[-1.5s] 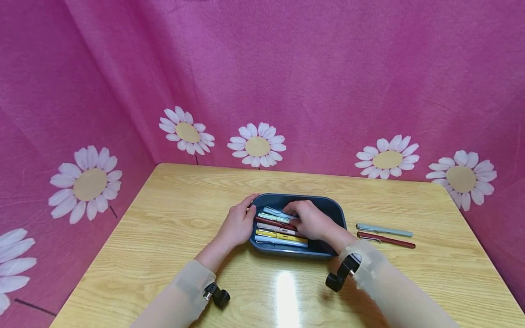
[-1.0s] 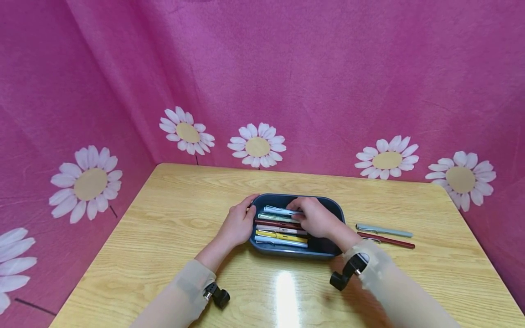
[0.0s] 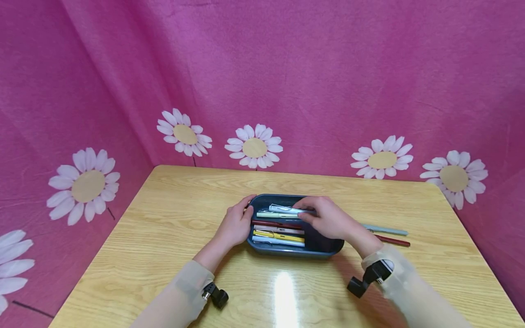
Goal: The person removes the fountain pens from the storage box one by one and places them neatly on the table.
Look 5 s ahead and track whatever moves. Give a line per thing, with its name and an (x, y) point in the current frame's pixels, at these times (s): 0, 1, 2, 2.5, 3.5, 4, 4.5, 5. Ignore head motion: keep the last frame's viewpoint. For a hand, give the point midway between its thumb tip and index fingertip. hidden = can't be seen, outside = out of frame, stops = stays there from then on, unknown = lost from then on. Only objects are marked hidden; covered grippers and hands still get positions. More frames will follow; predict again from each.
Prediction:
light blue fountain pen: (294, 210) (320, 214) (360, 225) (377, 231) (382, 247) stops
right hand: (297, 210) (323, 215) (358, 225) (375, 232) (380, 245) stops

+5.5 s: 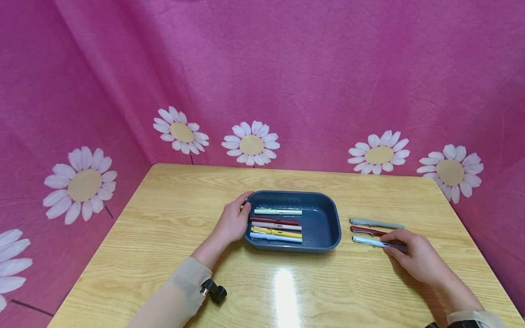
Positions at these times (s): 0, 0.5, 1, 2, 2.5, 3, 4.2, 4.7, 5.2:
right hand: (380, 241) (373, 231) (357, 223) (327, 209) (318, 208) (312, 206) (293, 207) (287, 208) (285, 209)

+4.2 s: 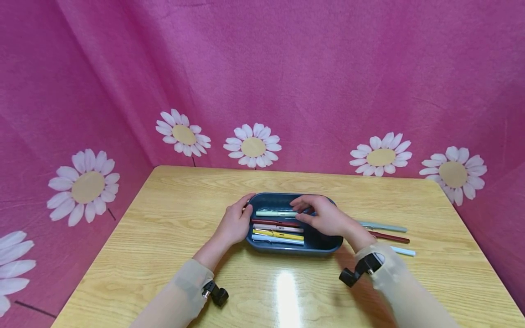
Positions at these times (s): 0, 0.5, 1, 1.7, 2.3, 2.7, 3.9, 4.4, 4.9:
pale green fountain pen: (280, 214) (280, 214) (280, 214) (278, 213) (279, 215) (281, 214) (295, 210) (310, 211) (326, 217)
right hand: (295, 209) (289, 210) (286, 211) (285, 212) (287, 214) (289, 212) (299, 210) (313, 212) (329, 219)

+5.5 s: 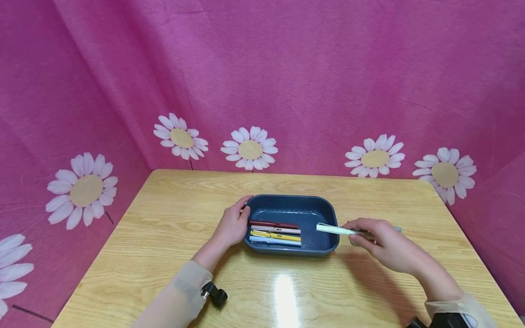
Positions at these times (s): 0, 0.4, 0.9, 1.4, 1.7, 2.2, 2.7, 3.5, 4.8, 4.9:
pale green fountain pen: (345, 231) (366, 239) (378, 247) (380, 254) (380, 258) (380, 259) stops
right hand: (344, 233) (362, 239) (375, 246) (377, 253) (377, 255) (376, 254) (378, 255) (366, 238) (309, 213) (307, 213)

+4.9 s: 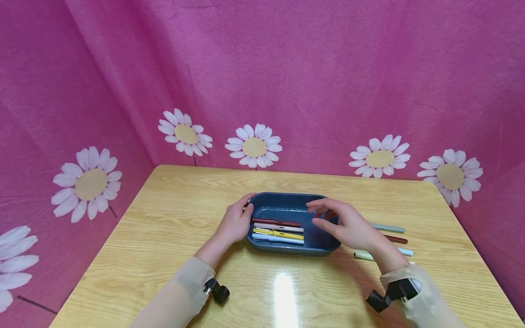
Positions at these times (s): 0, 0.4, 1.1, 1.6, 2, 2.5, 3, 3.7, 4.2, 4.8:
dark red fountain pen: (276, 222) (276, 222) (276, 222) (276, 222) (276, 222) (276, 222) (276, 221) (282, 212) (290, 209) (295, 213)
right hand: (311, 212) (305, 211) (293, 213) (286, 213) (282, 215) (282, 218) (285, 218) (286, 212) (293, 211) (299, 214)

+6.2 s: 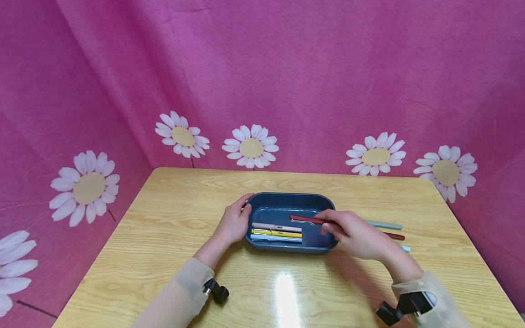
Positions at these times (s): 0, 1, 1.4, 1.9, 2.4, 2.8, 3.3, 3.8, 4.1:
dark red fountain pen: (317, 220) (363, 238) (374, 247) (380, 260) (383, 266) stops
right hand: (319, 222) (360, 239) (372, 248) (378, 257) (382, 262) (383, 262) (383, 264) (377, 252) (363, 239)

